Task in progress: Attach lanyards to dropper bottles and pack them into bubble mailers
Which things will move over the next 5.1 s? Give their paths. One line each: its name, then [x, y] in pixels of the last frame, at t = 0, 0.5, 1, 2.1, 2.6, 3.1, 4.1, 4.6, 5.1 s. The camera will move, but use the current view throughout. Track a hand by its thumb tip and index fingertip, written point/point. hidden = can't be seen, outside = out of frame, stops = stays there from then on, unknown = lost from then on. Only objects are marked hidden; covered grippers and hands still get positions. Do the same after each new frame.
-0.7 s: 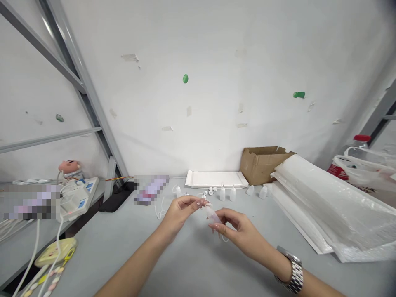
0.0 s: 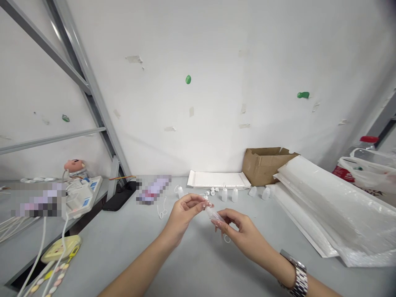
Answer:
small translucent dropper bottle: [213, 215] [216, 214] [217, 216] [214, 214] [215, 209] [217, 211] [216, 213] [247, 180] [249, 179]
thin white lanyard: [206, 202] [207, 201] [208, 198] [203, 201] [202, 198] [202, 198] [201, 197] [241, 165] [242, 165]
left hand: [206, 202]/[206, 203] [209, 203]/[207, 201] [213, 206]/[218, 205] [209, 202]/[218, 212] [208, 199]/[218, 209] [210, 200]/[222, 216] [209, 201]/[219, 202] [223, 212]/[225, 207] [214, 189]/[212, 187]
right hand: [215, 219]/[214, 227] [216, 219]/[215, 221] [219, 224]/[216, 215] [215, 214]/[217, 229] [216, 213]/[214, 214] [220, 208]/[222, 225] [220, 210]/[216, 224] [251, 181]/[246, 184] [255, 180]/[246, 184]

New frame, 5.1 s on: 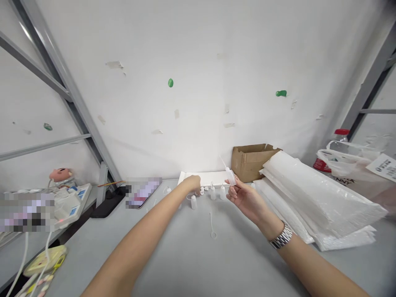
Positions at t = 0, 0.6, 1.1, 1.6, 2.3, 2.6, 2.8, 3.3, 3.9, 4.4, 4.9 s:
small translucent dropper bottle: [230, 177] [228, 179] [204, 203] [196, 212] [199, 211] [200, 213] [200, 213] [201, 213] [201, 212] [204, 214] [203, 211]
thin white lanyard: [223, 163] [222, 166] [195, 192] [188, 200] [188, 195] [188, 199] [197, 210] [193, 198] [196, 197] [196, 209] [193, 219]
small white bottle cap: hidden hidden [191, 197] [189, 202] stops
left hand: [203, 188]/[201, 186] [203, 181]/[202, 180] [189, 195]/[190, 192] [187, 198]/[189, 196] [190, 201]/[193, 201] [192, 205]/[195, 203] [192, 204]/[195, 202] [193, 205]/[194, 202] [194, 206]/[195, 202] [192, 202]/[193, 203] [192, 202]/[193, 204]
right hand: [235, 177]/[228, 181] [232, 179]/[228, 187] [204, 208]/[207, 211] [197, 218]/[201, 221] [199, 217]/[205, 218] [200, 218]/[204, 218] [199, 214]/[204, 221] [197, 214]/[204, 215] [205, 202]/[199, 222] [200, 209]/[199, 216] [205, 201]/[203, 222]

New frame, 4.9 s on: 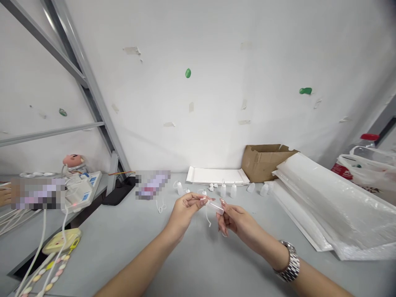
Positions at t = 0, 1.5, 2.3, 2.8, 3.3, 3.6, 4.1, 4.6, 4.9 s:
thin white lanyard: [207, 215] [216, 204] [208, 195] [212, 204] [212, 204] [205, 196] [200, 198] [194, 205] [194, 201]
left hand: [207, 198]/[206, 200] [210, 206]/[211, 204] [205, 200]/[205, 199] [206, 198]/[206, 201] [208, 201]/[207, 204] [200, 192]/[205, 194] [211, 203]/[211, 195] [210, 206]/[211, 198] [209, 207]/[211, 205]
right hand: [221, 198]/[217, 219] [224, 199]/[222, 207] [216, 211]/[215, 207] [217, 206]/[212, 215] [219, 203]/[220, 219] [223, 195]/[219, 217] [225, 197]/[221, 218] [221, 209]/[217, 205] [220, 209]/[218, 213]

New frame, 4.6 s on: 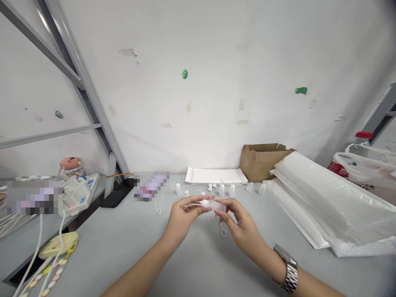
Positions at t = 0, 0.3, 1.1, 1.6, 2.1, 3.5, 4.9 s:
small translucent dropper bottle: [217, 206] [217, 208] [214, 202] [213, 207] [212, 207] [213, 209] [181, 207]
thin white lanyard: [192, 205] [192, 202] [193, 195] [194, 201] [194, 201] [201, 198] [182, 197]
small white bottle cap: [205, 203] [205, 205] [203, 200] [203, 204] [203, 204] [205, 204] [182, 202]
left hand: [209, 206]/[210, 198] [208, 207]/[209, 206] [190, 191]/[194, 184] [195, 196]/[199, 188] [197, 197]/[201, 189] [203, 199]/[210, 198] [187, 212]/[184, 201]
right hand: [220, 209]/[216, 206] [219, 210]/[216, 213] [221, 206]/[219, 203] [217, 213]/[215, 207] [217, 214]/[214, 208] [218, 215]/[215, 211] [261, 180]/[263, 180]

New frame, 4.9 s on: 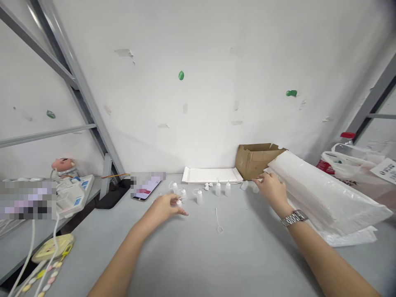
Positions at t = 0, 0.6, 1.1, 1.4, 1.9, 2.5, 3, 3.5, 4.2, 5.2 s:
small translucent dropper bottle: [256, 187] [252, 190] [226, 196] [207, 210] [205, 210] [204, 208] [204, 209] [206, 208] stops
thin white lanyard: hidden [159, 200] [171, 174] [199, 199] [200, 200] [198, 201] [199, 200] [199, 196] [198, 194] [201, 199]
left hand: [185, 211]/[182, 200] [156, 212]/[156, 210] [172, 180]/[172, 181] [199, 195]/[200, 197] [201, 196]/[203, 198] [201, 198]/[203, 199] [201, 198]/[200, 196] [199, 197]/[203, 200] [201, 198]/[199, 197] [203, 199]/[203, 201]
right hand: [256, 178]/[258, 178] [250, 189]/[254, 193] [222, 199]/[226, 202] [208, 222]/[206, 225] [206, 216]/[206, 222] [206, 215]/[206, 218] [205, 216]/[206, 218] [206, 212]/[208, 215] [206, 214]/[212, 217] [209, 212]/[211, 213]

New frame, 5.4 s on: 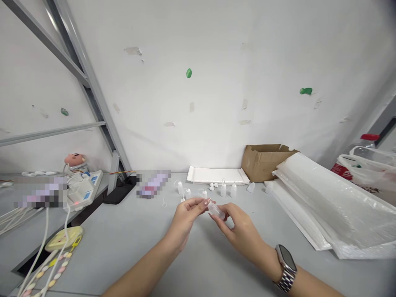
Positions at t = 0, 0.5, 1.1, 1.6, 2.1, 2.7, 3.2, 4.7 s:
thin white lanyard: [207, 201] [205, 212] [206, 202] [198, 195] [205, 199] [204, 200] [201, 194] [202, 197]
left hand: [208, 200]/[212, 202] [208, 198]/[216, 201] [208, 198]/[217, 200] [209, 201]/[215, 202] [210, 201]/[217, 202] [209, 199]/[217, 208] [208, 198]/[217, 202] [213, 204]/[216, 194]
right hand: [216, 215]/[217, 215] [217, 216]/[215, 210] [216, 215]/[213, 207] [217, 217]/[213, 214] [213, 213]/[215, 221] [213, 211]/[215, 216] [212, 210]/[214, 214] [214, 211]/[216, 228]

